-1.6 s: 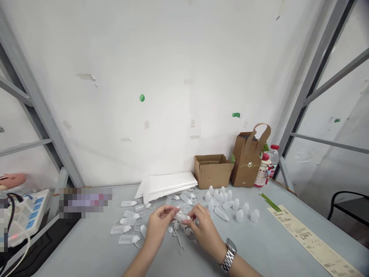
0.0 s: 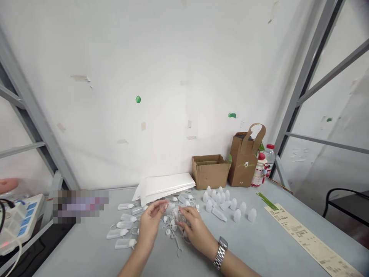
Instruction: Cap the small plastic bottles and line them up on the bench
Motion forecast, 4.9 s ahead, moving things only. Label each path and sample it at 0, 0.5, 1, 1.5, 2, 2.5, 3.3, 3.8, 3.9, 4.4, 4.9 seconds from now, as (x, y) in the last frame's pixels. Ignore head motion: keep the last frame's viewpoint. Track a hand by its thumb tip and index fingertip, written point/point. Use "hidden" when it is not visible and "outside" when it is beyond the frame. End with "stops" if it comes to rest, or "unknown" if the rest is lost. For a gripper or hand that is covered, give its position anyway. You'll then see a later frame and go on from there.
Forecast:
small translucent plastic bottle: (172, 209) (181, 215) (210, 202) (212, 204) (215, 201) hidden hidden hidden hidden hidden hidden
small translucent plastic bottle: (123, 225) (123, 225) hidden hidden hidden hidden hidden hidden hidden (135, 204) (177, 213)
left hand: (168, 204)/(167, 202) (180, 212)/(179, 211) (152, 207)/(149, 205) (143, 216)/(144, 213) (131, 218)/(137, 215) (131, 218)/(138, 215) (135, 217)/(137, 215) (135, 217)/(138, 215) (136, 216)/(139, 215) (138, 202)/(139, 198) (170, 206)/(170, 203)
right hand: (180, 221)/(176, 208) (185, 209)/(185, 212) (204, 197)/(205, 203) (213, 195)/(214, 203) (216, 194)/(216, 200) (215, 193)/(217, 198) (217, 190)/(215, 187) (216, 190)/(214, 187) (216, 190)/(214, 187) (220, 193)/(216, 186) (190, 213)/(186, 213)

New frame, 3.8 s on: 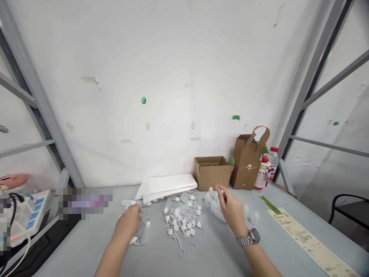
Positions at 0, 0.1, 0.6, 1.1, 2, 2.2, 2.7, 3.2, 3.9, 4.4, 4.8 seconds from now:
small translucent plastic bottle: hidden hidden (138, 203) (180, 212) (179, 208) (179, 211) (180, 216) (180, 215) (180, 216) (179, 214) (170, 205)
left hand: (137, 215)/(140, 214) (138, 214)/(141, 214) (141, 201)/(142, 197) (172, 205)/(173, 203) (177, 210)/(175, 209) (178, 212)/(176, 209) (181, 217)/(180, 213) (181, 214)/(180, 213) (179, 212)/(178, 218) (180, 212)/(176, 218) (168, 203)/(165, 209)
right hand: (219, 191)/(217, 189) (219, 191)/(217, 188) (222, 194)/(218, 188) (192, 213)/(188, 213) (196, 202)/(196, 216) (194, 204)/(193, 214) (188, 212)/(190, 222) (187, 213)/(186, 216) (187, 213)/(189, 222) (196, 205)/(196, 210) (207, 198)/(206, 201)

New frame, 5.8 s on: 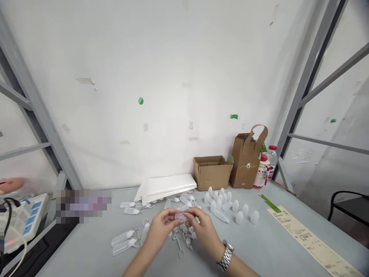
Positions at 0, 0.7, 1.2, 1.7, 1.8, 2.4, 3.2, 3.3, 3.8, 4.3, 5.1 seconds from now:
small translucent plastic bottle: (180, 216) (212, 199) (208, 207) stops
small translucent plastic bottle: (168, 204) (168, 204) (168, 204) (162, 204) (169, 203) (184, 216) (183, 213) (184, 216) (182, 220) (183, 219) (185, 220)
left hand: (182, 220)/(181, 212) (151, 212)/(155, 205) (164, 213)/(167, 209) (158, 209)/(160, 205) (164, 208)/(165, 203) (180, 217)/(179, 224) (170, 207)/(171, 204) (177, 214)/(178, 209) (176, 214)/(175, 227) (176, 215)/(175, 227) (174, 212)/(174, 226)
right hand: (186, 212)/(183, 214) (212, 193)/(218, 203) (217, 196)/(220, 203) (213, 193)/(214, 196) (207, 196)/(204, 196) (190, 209)/(190, 216) (189, 209)/(190, 218) (189, 209)/(192, 221) (185, 216)/(182, 220) (187, 220)/(182, 218) (197, 222)/(186, 220)

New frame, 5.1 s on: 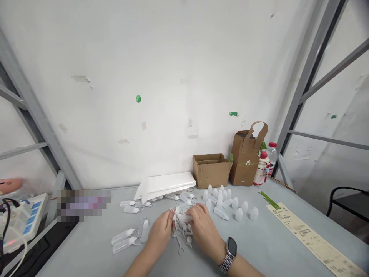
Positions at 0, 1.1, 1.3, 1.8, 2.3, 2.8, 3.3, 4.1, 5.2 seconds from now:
small translucent plastic bottle: (184, 218) (192, 208) (208, 195) (213, 192) (213, 201) hidden hidden hidden hidden
left hand: (173, 210)/(174, 224) (182, 215)/(181, 233) (178, 214)/(177, 230) (172, 211)/(173, 215) (170, 209)/(171, 212) (170, 211)/(172, 208) (169, 212)/(171, 207) (180, 217)/(178, 225) (178, 217)/(179, 220)
right hand: (196, 220)/(186, 217) (197, 207)/(193, 207) (206, 198)/(203, 198) (211, 193)/(212, 189) (212, 196)/(212, 198) (192, 204)/(186, 202) (190, 206)/(187, 202) (189, 201)/(190, 208) (187, 202)/(189, 211)

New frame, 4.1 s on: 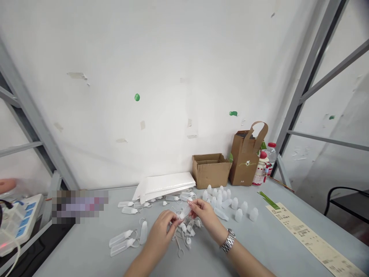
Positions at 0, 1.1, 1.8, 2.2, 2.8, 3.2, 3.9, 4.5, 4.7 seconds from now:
small translucent plastic bottle: (184, 213) (183, 214) (183, 217) (182, 215) (181, 216) (181, 214) (182, 214) (183, 220) (181, 221)
left hand: (180, 218)/(177, 226) (178, 218)/(179, 221) (176, 216)/(175, 227) (174, 212)/(173, 227) (175, 212)/(172, 227) (173, 210)/(172, 225) (173, 210)/(172, 223) (176, 211)/(179, 213) (173, 210)/(176, 216)
right hand: (188, 201)/(190, 209) (187, 203)/(189, 212) (184, 207)/(188, 216) (185, 209)/(186, 214) (185, 207)/(185, 218) (185, 208)/(182, 213) (186, 215)/(183, 211) (181, 221)/(177, 215) (181, 225)/(179, 221)

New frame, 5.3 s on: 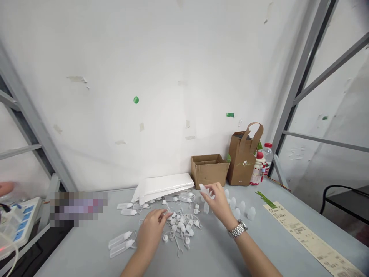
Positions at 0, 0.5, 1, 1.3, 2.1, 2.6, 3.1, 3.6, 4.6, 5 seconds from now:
small translucent plastic bottle: (184, 199) (184, 199) (184, 199) (184, 199) (184, 199) (186, 205) (183, 209) (181, 213) (180, 217) (179, 216)
left hand: (167, 212)/(168, 213) (166, 209)/(169, 216) (165, 209)/(169, 217) (166, 209)/(168, 216) (163, 208)/(164, 202) (176, 216)/(177, 210) (172, 212)/(176, 223) (177, 217)/(179, 214) (172, 212)/(175, 223) (173, 210)/(174, 221)
right hand: (202, 191)/(204, 190) (207, 191)/(209, 194) (204, 197)/(203, 194) (203, 197)/(201, 196) (186, 201)/(183, 199) (185, 203)/(186, 200) (187, 199)/(190, 208) (183, 203)/(187, 212) (184, 208)/(182, 213) (183, 210)/(177, 211)

